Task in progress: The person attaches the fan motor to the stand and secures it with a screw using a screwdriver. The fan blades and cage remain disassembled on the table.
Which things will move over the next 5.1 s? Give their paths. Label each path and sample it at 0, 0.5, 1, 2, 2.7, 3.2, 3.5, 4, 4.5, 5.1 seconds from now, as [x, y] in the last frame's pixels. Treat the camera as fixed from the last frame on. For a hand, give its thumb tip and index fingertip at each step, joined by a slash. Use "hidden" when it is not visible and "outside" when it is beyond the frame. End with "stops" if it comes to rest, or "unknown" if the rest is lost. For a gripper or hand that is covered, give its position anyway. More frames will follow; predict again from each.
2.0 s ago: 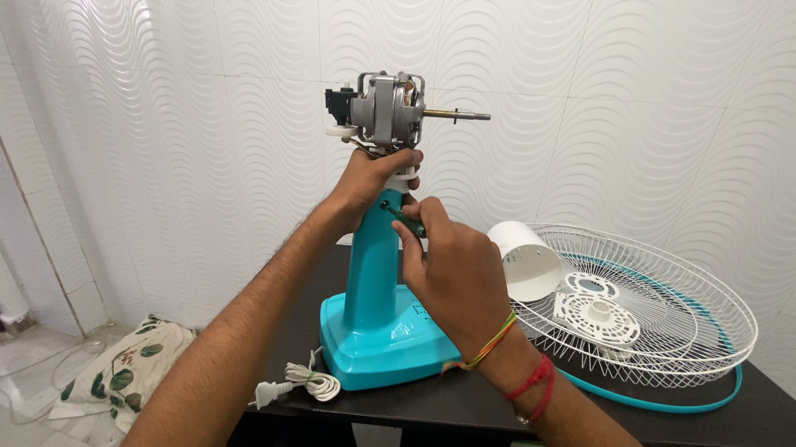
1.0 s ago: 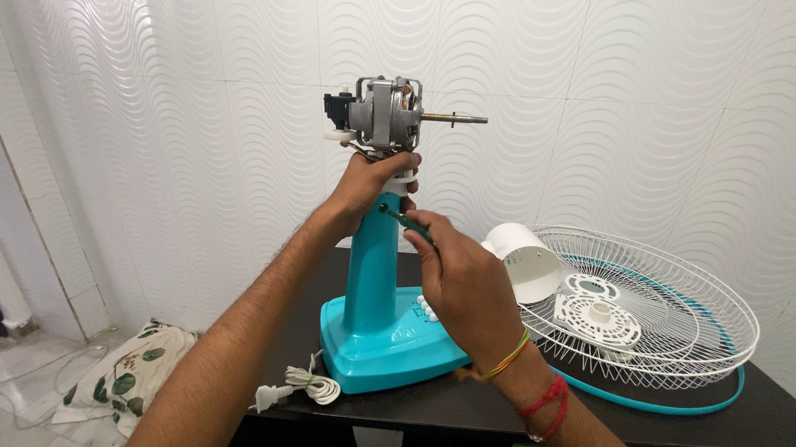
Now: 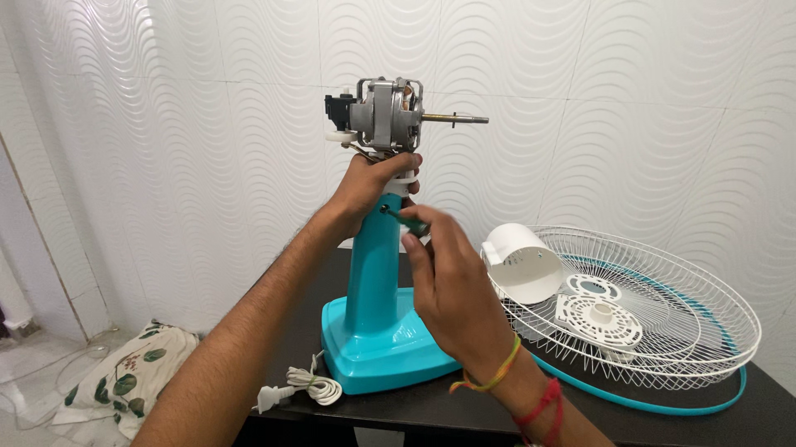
green-handled screwdriver: [410, 222] [415, 221] [422, 231] [421, 235] [408, 215] [409, 240] [405, 226] [415, 221] [414, 209] [415, 229]
left hand: [416, 160]/[418, 172] [416, 159]/[415, 171] [415, 156]/[414, 169] [404, 154]/[415, 173] [418, 171]/[420, 176] [377, 131]/[418, 171] [384, 132]/[417, 173] [419, 164]/[416, 179] stops
right hand: [408, 238]/[410, 213] [398, 226]/[422, 231] [400, 218]/[423, 229] [404, 212]/[422, 245] [400, 231]/[405, 203] [389, 233]/[426, 255] [411, 218]/[427, 252] [398, 224]/[415, 216] [423, 216]/[426, 189] [425, 237]/[434, 254]

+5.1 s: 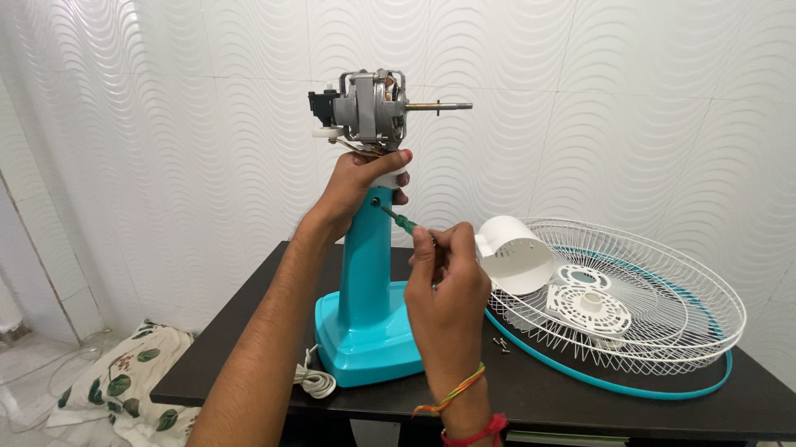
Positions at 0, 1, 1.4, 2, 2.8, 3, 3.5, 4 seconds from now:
green-handled screwdriver: [404, 223] [402, 233] [401, 225] [406, 229] [471, 317] [473, 310] [470, 309] [476, 305]
right hand: [414, 231]/[423, 247] [399, 241]/[414, 240] [402, 241]/[406, 216] [423, 235]/[415, 279] [424, 255]/[403, 295] [422, 264]/[409, 302] [410, 315]/[403, 312] [407, 318]/[404, 312]

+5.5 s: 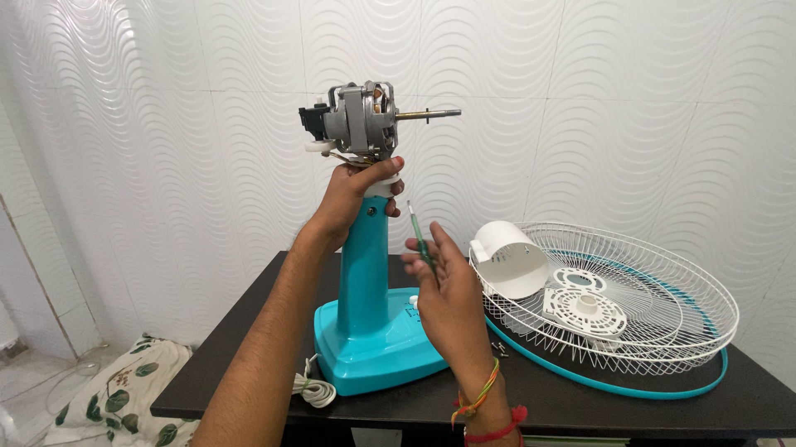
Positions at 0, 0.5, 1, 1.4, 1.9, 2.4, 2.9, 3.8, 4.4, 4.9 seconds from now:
green-handled screwdriver: [420, 240] [398, 239] [401, 241] [398, 241] [399, 237] [400, 228] [396, 231] [397, 233] [396, 232] [406, 228]
right hand: [415, 253]/[428, 219] [407, 245]/[402, 228] [406, 248]/[413, 258] [401, 249]/[410, 256] [404, 248]/[410, 246] [413, 244]/[412, 225] [409, 241]/[415, 258] [403, 248]/[412, 238] [402, 254]/[401, 222] [426, 239]/[427, 233]

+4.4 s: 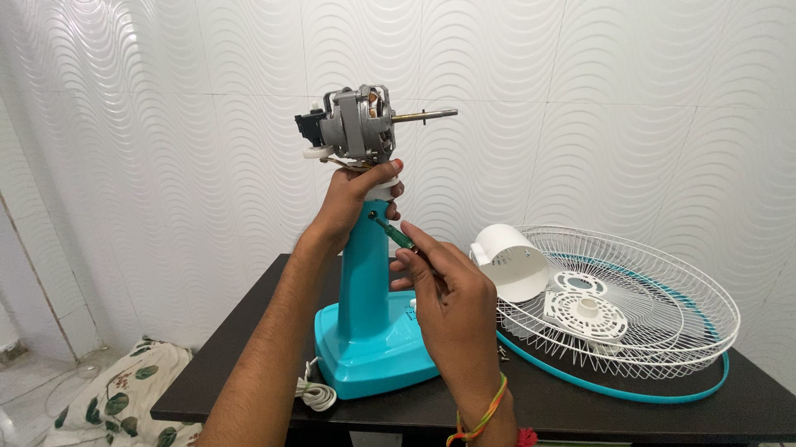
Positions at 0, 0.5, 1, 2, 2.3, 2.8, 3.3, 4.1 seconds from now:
right hand: [402, 256]/[401, 225] [426, 242]/[427, 236] [425, 242]/[423, 286] [417, 249]/[425, 228] [424, 245]/[427, 246] [430, 246]/[422, 271] [416, 248]/[409, 258] [403, 256]/[409, 248]

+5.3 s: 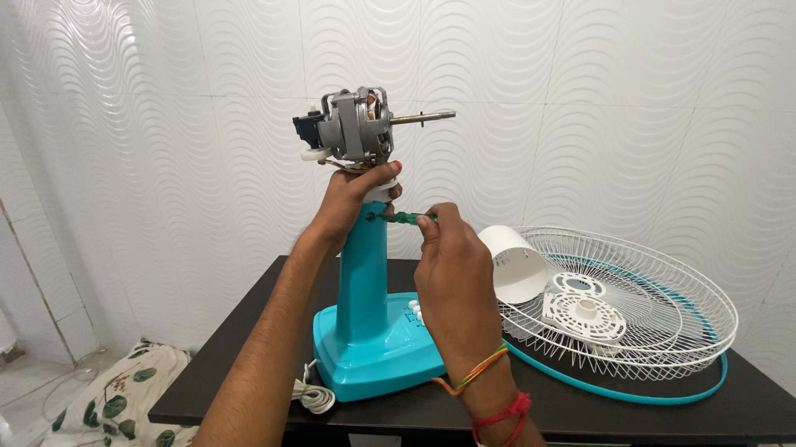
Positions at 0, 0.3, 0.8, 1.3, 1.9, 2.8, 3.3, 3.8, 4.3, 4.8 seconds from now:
green-handled screwdriver: [405, 219] [405, 219] [402, 219] [402, 224] [407, 239] [401, 233] [399, 231] [398, 231] stops
right hand: [421, 218]/[429, 226] [421, 219]/[431, 229] [417, 219]/[429, 233] [417, 226]/[427, 240] [415, 252]/[420, 237] [408, 243]/[412, 233] [405, 235]/[416, 255] [412, 224]/[415, 237] [403, 242]/[400, 225] [394, 240]/[406, 234]

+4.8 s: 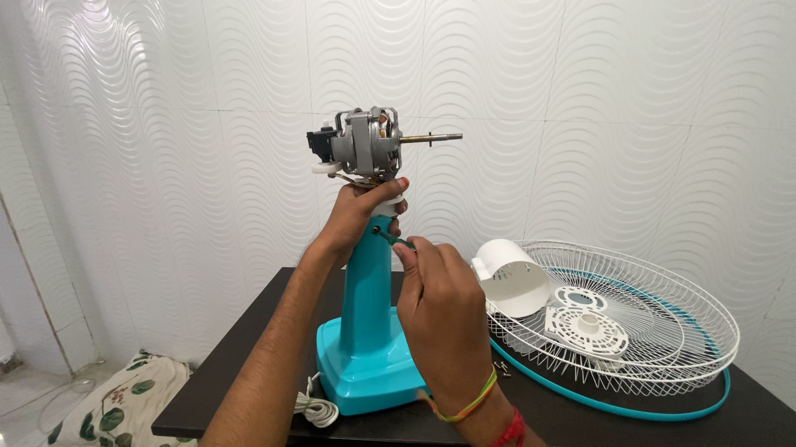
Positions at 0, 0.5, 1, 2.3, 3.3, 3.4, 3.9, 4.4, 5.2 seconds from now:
green-handled screwdriver: [398, 241] [387, 240] [404, 239] [404, 239] [407, 256] [406, 257] [408, 267] [409, 237] [403, 255]
left hand: [405, 183]/[399, 195] [403, 185]/[397, 197] [405, 187]/[401, 197] [404, 187]/[400, 198] [408, 186]/[406, 200] [411, 188]/[406, 203] [406, 189]/[404, 204] [384, 185]/[414, 188] [383, 187]/[411, 188]
right hand: [400, 252]/[412, 246] [396, 241]/[419, 268] [402, 239]/[409, 221] [402, 246]/[395, 224] [406, 262]/[405, 239] [407, 262]/[403, 238] [402, 266]/[394, 249] [398, 244]/[403, 222] [388, 255]/[408, 247]

